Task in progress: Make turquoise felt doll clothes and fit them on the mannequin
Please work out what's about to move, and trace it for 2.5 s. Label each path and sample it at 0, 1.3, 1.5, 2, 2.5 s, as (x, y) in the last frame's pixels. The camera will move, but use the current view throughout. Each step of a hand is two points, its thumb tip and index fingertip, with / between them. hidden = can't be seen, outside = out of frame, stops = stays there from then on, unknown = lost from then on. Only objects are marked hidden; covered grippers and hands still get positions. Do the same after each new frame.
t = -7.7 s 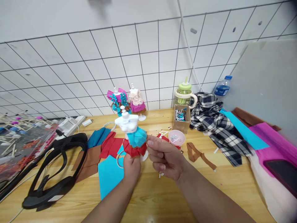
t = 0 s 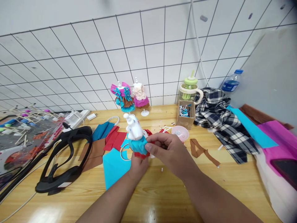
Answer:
white mannequin with turquoise and red skirt: (138, 142) (153, 129) (144, 125) (135, 123) (134, 129)
left hand: (150, 149)/(151, 144) (155, 150)/(160, 155) (151, 145)/(154, 146) (145, 141)/(146, 137) (145, 144)/(146, 143)
right hand: (145, 147)/(144, 145) (167, 120)/(169, 124) (162, 125)/(163, 127) (156, 130)/(156, 131) (150, 138)/(141, 136)

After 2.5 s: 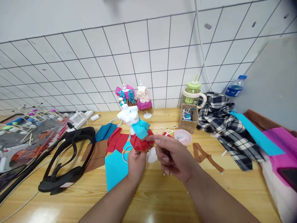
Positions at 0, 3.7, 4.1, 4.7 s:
white mannequin with turquoise and red skirt: (138, 131) (139, 143) (141, 144) (143, 143)
right hand: (155, 141)/(145, 138) (151, 152)/(150, 162) (155, 148)/(154, 147) (152, 149)/(152, 150)

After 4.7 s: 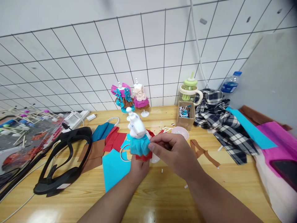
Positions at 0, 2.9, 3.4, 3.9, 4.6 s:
white mannequin with turquoise and red skirt: (140, 141) (148, 140) (147, 141) (146, 140) (137, 138)
right hand: (147, 147)/(147, 148) (156, 143)/(159, 138) (159, 145)/(163, 137) (158, 144)/(165, 136) (152, 143)/(151, 143)

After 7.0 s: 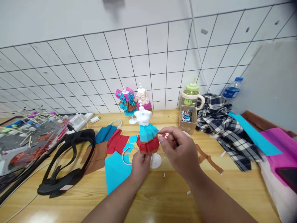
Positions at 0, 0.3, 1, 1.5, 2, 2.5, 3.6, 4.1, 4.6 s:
white mannequin with turquoise and red skirt: (147, 134) (150, 138) (153, 137) (153, 132) (152, 129) (152, 127) stops
turquoise felt strip: (129, 148) (129, 148) (129, 148) (129, 148) (129, 148) (129, 148) (128, 145) (124, 138) (150, 157)
left hand: (151, 150)/(153, 153) (151, 152)/(153, 155) (153, 151)/(155, 152) (155, 143)/(155, 142) (153, 139)/(153, 137) (158, 138)/(155, 133) (121, 147)/(123, 145) (125, 140)/(123, 138) (149, 158)/(150, 160)
right hand: (161, 137)/(159, 134) (159, 138)/(157, 136) (167, 137)/(166, 131) (182, 148)/(179, 146) (179, 147)/(175, 146) (177, 148)/(174, 147) (165, 163)/(164, 165) (171, 167)/(170, 164) (188, 181)/(189, 167)

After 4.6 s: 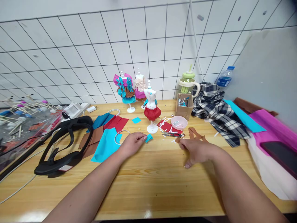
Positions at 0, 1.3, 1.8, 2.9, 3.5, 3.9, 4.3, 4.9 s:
turquoise felt strip: (148, 138) (157, 142) (157, 145) (155, 140) (159, 151) (161, 151) (157, 152) (156, 147)
left hand: (147, 138)/(148, 141) (155, 143)/(156, 143) (158, 146)/(156, 145) (148, 138)/(145, 137) (148, 148)/(146, 145) (154, 148)/(151, 147) (148, 151)/(147, 149) (143, 148)/(142, 148)
right hand: (184, 158)/(185, 146) (159, 144)/(157, 141) (157, 149)/(161, 147) (163, 142)/(167, 138) (167, 149)/(163, 142) (167, 148)/(161, 141) (170, 144)/(164, 138) (166, 151)/(159, 149)

